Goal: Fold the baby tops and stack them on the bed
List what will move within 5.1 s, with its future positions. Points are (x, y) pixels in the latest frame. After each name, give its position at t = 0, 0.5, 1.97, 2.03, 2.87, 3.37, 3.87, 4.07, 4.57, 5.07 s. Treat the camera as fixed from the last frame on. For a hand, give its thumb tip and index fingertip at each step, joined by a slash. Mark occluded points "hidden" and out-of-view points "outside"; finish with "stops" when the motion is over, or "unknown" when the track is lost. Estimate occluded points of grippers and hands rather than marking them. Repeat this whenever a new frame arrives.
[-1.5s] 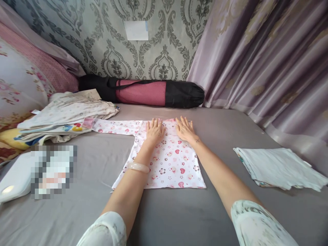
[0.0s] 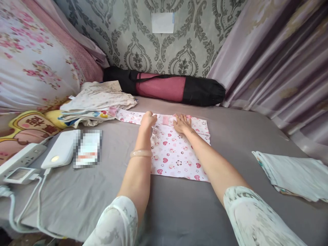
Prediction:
pink heart-patterned baby top: (173, 144) (171, 144) (176, 143) (177, 145) (182, 146) stops
left hand: (155, 115)/(153, 114) (125, 116)/(125, 113) (150, 87)/(147, 89) (157, 89)/(155, 91) (165, 114)/(169, 109) (162, 121)/(164, 116) (166, 118)/(165, 113) (177, 120)/(177, 114) (179, 124)/(178, 118) (176, 122)/(172, 116)
right hand: (174, 120)/(177, 114) (159, 122)/(163, 116) (173, 110)/(168, 111) (181, 111)/(174, 112) (196, 117)/(193, 118) (201, 123)/(199, 124) (202, 124)/(202, 119) (187, 123)/(186, 115) (181, 126)/(179, 119) (185, 124)/(185, 118)

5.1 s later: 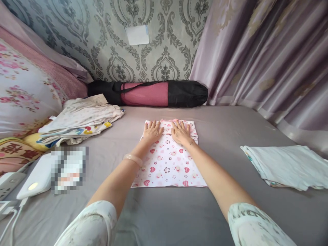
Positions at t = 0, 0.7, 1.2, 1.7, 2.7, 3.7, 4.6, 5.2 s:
left hand: (163, 128)/(159, 122) (154, 126)/(150, 121) (154, 126)/(150, 122) (167, 129)/(166, 122) (165, 128)/(161, 122) (161, 149)/(159, 137) (164, 182)/(164, 184) (168, 181)/(165, 180)
right hand: (172, 129)/(172, 122) (184, 125)/(187, 120) (185, 126)/(188, 121) (176, 128)/(174, 122) (174, 128)/(175, 122) (181, 150)/(178, 139) (191, 188)/(190, 187) (191, 180)/(191, 182)

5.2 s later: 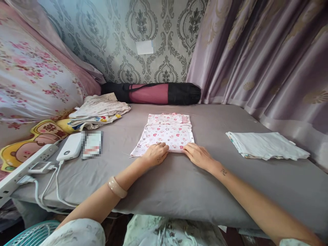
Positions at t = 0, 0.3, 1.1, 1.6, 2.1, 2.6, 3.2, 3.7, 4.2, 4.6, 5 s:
pink heart-patterned baby top: (166, 134) (168, 134) (167, 125) (167, 123) (168, 122) (168, 123) (168, 122) (168, 122) (169, 127) (170, 135) (170, 135)
left hand: (167, 152)/(165, 153) (143, 152)/(149, 153) (144, 119)/(143, 123) (147, 111)/(147, 115) (149, 110)/(148, 113) (149, 114)/(147, 119) (149, 126)/(146, 128) unknown
right hand: (184, 151)/(185, 154) (196, 152)/(189, 153) (190, 122)/(190, 125) (188, 115)/(190, 118) (187, 113)/(190, 116) (189, 115)/(190, 120) (188, 125)/(192, 126) (186, 123)/(189, 123) (189, 129)/(191, 123) (193, 139)/(196, 134) (171, 134)/(170, 126)

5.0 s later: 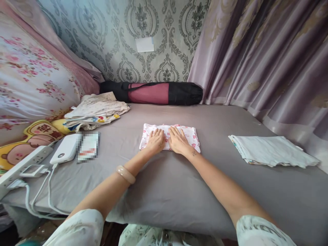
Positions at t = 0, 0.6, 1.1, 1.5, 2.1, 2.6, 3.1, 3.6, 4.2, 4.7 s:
left hand: (164, 137)/(165, 131) (168, 136)/(168, 130) (173, 140)/(172, 132) (169, 137)/(165, 129) (164, 135)/(163, 129) (163, 136)/(160, 129) (164, 143)/(159, 130) (164, 144)/(159, 132) (168, 135)/(168, 130) (165, 137)/(160, 128)
right hand: (171, 137)/(169, 128) (170, 136)/(168, 129) (177, 136)/(176, 128) (183, 134)/(187, 127) (171, 134)/(170, 127) (167, 137)/(167, 129) (175, 135)/(177, 127) (183, 135)/(187, 128) (171, 135)/(170, 128) (179, 135)/(182, 128)

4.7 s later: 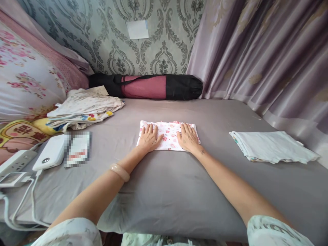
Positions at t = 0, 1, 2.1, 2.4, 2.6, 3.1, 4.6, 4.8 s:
left hand: (163, 135)/(157, 126) (152, 137)/(152, 130) (144, 136)/(147, 127) (141, 133)/(143, 124) (140, 132)/(140, 124) (139, 129)/(141, 124) (155, 139)/(153, 130) (155, 139)/(152, 130)
right hand: (178, 132)/(181, 124) (173, 131)/(174, 123) (152, 134)/(154, 125) (146, 130)/(148, 123) (143, 131)/(145, 123) (139, 134)/(139, 125) (180, 133)/(183, 125) (181, 132)/(186, 125)

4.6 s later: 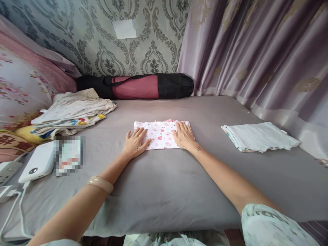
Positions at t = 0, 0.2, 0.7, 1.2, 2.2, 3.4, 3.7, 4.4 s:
pink heart-patterned baby top: (162, 135) (162, 135) (162, 135) (162, 135) (162, 135) (164, 135) (164, 131) (167, 119)
left hand: (150, 139)/(148, 130) (150, 139)/(147, 130) (155, 131)/(154, 127) (162, 130)/(162, 124) (166, 145)/(159, 131) unknown
right hand: (174, 131)/(178, 123) (176, 130)/(180, 123) (171, 129)/(170, 121) (168, 130)/(166, 123) (170, 141)/(169, 129) (183, 123)/(181, 122) (185, 118)/(183, 117) (194, 119)/(186, 117)

